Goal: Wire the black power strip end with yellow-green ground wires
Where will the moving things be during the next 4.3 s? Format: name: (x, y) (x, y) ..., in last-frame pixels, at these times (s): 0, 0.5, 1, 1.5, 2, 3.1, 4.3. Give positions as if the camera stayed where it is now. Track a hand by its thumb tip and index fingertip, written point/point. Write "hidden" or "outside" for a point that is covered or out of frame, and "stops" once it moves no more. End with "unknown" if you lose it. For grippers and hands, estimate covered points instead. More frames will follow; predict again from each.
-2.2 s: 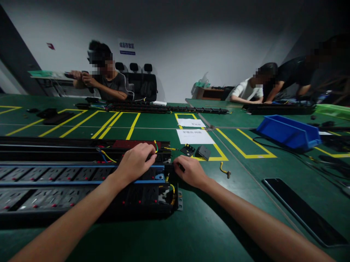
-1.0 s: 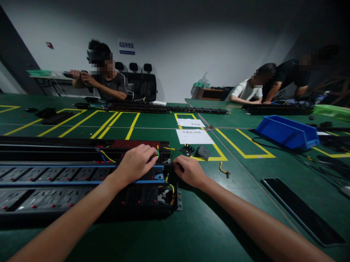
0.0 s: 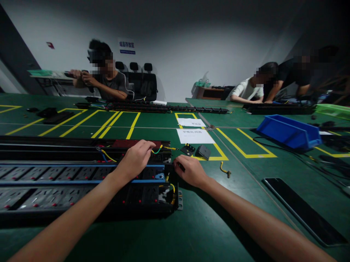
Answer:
left hand: (151, 150)/(156, 148) (151, 146)/(153, 146) (150, 146)/(153, 148) (151, 149)/(154, 152) (152, 152)/(156, 154) (153, 156)/(159, 156) (153, 152)/(157, 152)

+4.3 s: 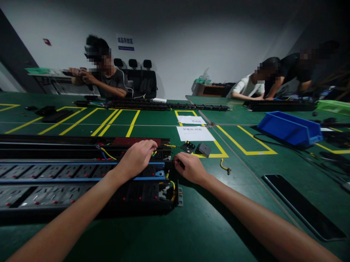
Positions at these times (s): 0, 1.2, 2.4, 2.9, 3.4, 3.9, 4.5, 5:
yellow-green ground wire: (154, 153) (155, 147) (156, 145) (156, 155) (155, 155) (153, 159) (153, 154) (157, 157)
left hand: (153, 149)/(156, 149) (152, 148)/(157, 147) (151, 150)/(155, 149) (151, 152)/(157, 150) (152, 152)/(156, 152) (156, 157)/(156, 157) (157, 158)/(156, 157) (159, 161)/(159, 161)

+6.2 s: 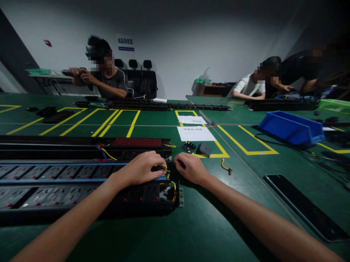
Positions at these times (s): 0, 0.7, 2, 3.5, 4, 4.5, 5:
yellow-green ground wire: (164, 167) (164, 168) (166, 170) (168, 173) stops
left hand: (164, 172)/(166, 171) (166, 173)/(166, 172) (166, 170)/(167, 171) (168, 171)/(171, 163) (164, 172)/(163, 173) (166, 178)/(168, 173) (166, 179)/(169, 173)

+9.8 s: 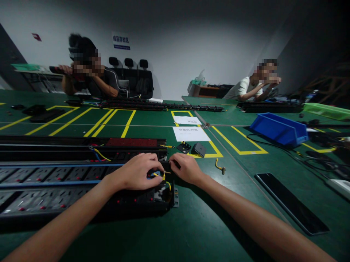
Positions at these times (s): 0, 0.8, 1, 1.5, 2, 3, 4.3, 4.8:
yellow-green ground wire: (163, 175) (163, 175) (163, 174) (163, 172) (163, 170) (165, 165) stops
left hand: (162, 179)/(164, 173) (161, 179)/(164, 173) (162, 177)/(163, 174) (163, 169)/(162, 173) (162, 167)/(165, 168) (155, 165)/(158, 164) (154, 165)/(162, 162) (154, 165)/(161, 162)
right hand: (172, 163)/(170, 164) (172, 162)/(170, 164) (172, 162)/(171, 164) (172, 162)/(170, 164) (172, 162)/(170, 164) (173, 164)/(171, 165) (170, 169)/(171, 173) (167, 173)/(169, 175)

